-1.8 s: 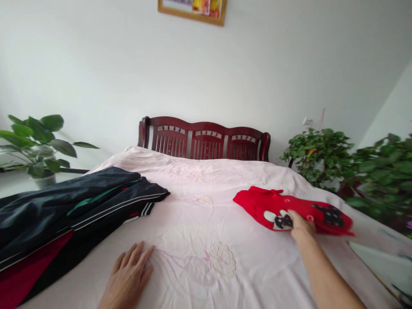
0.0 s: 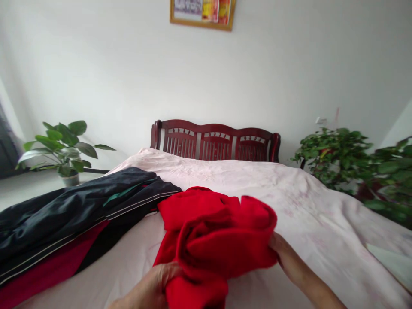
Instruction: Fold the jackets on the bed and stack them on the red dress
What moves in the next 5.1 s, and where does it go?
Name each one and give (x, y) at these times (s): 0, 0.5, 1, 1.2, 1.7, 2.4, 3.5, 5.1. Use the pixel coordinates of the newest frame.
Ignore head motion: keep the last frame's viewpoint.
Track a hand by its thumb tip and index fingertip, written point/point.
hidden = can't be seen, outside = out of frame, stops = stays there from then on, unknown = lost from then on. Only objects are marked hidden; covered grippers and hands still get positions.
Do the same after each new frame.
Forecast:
red buttoned coat dress: (209, 236) (207, 250) (209, 241) (226, 216) (214, 212) (207, 222) (187, 232) (207, 231)
left hand: (183, 294)/(185, 296) (163, 272)/(173, 239) (178, 245)/(184, 219) (202, 217)/(203, 192) unknown
right hand: (262, 231)/(250, 227) (245, 262)/(244, 262) (229, 201)/(229, 201) (236, 161)/(239, 153) (201, 235)/(189, 209) (223, 251)/(215, 228) (233, 224)/(234, 225) (246, 218)/(250, 214)

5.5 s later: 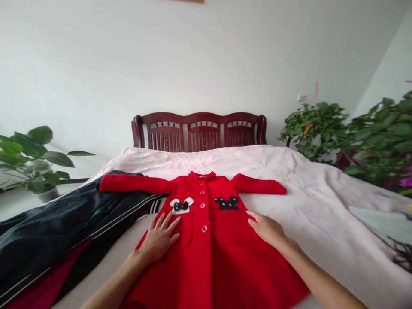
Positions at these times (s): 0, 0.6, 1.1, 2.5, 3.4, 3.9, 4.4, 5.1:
red buttoned coat dress: (206, 232) (206, 238) (205, 235) (201, 239) (198, 244) (195, 245) (199, 236) (199, 238)
left hand: (176, 233)/(180, 219) (174, 244)/(177, 226) (191, 277)/(190, 253) (176, 267)/(181, 256) (158, 217)/(167, 218) (180, 191)/(177, 206) (224, 239)/(223, 250) (209, 288)/(222, 280)
right hand: (251, 218)/(247, 210) (235, 229)/(235, 215) (212, 231)/(204, 223) (196, 226)/(200, 228) outside/(214, 284) (179, 254)/(170, 250) unknown

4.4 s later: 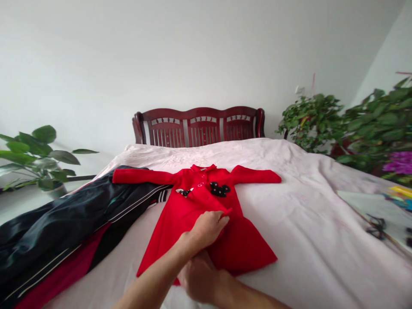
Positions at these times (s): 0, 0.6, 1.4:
left hand: (226, 216)/(225, 226) (215, 254)/(225, 248) (203, 267)/(211, 256)

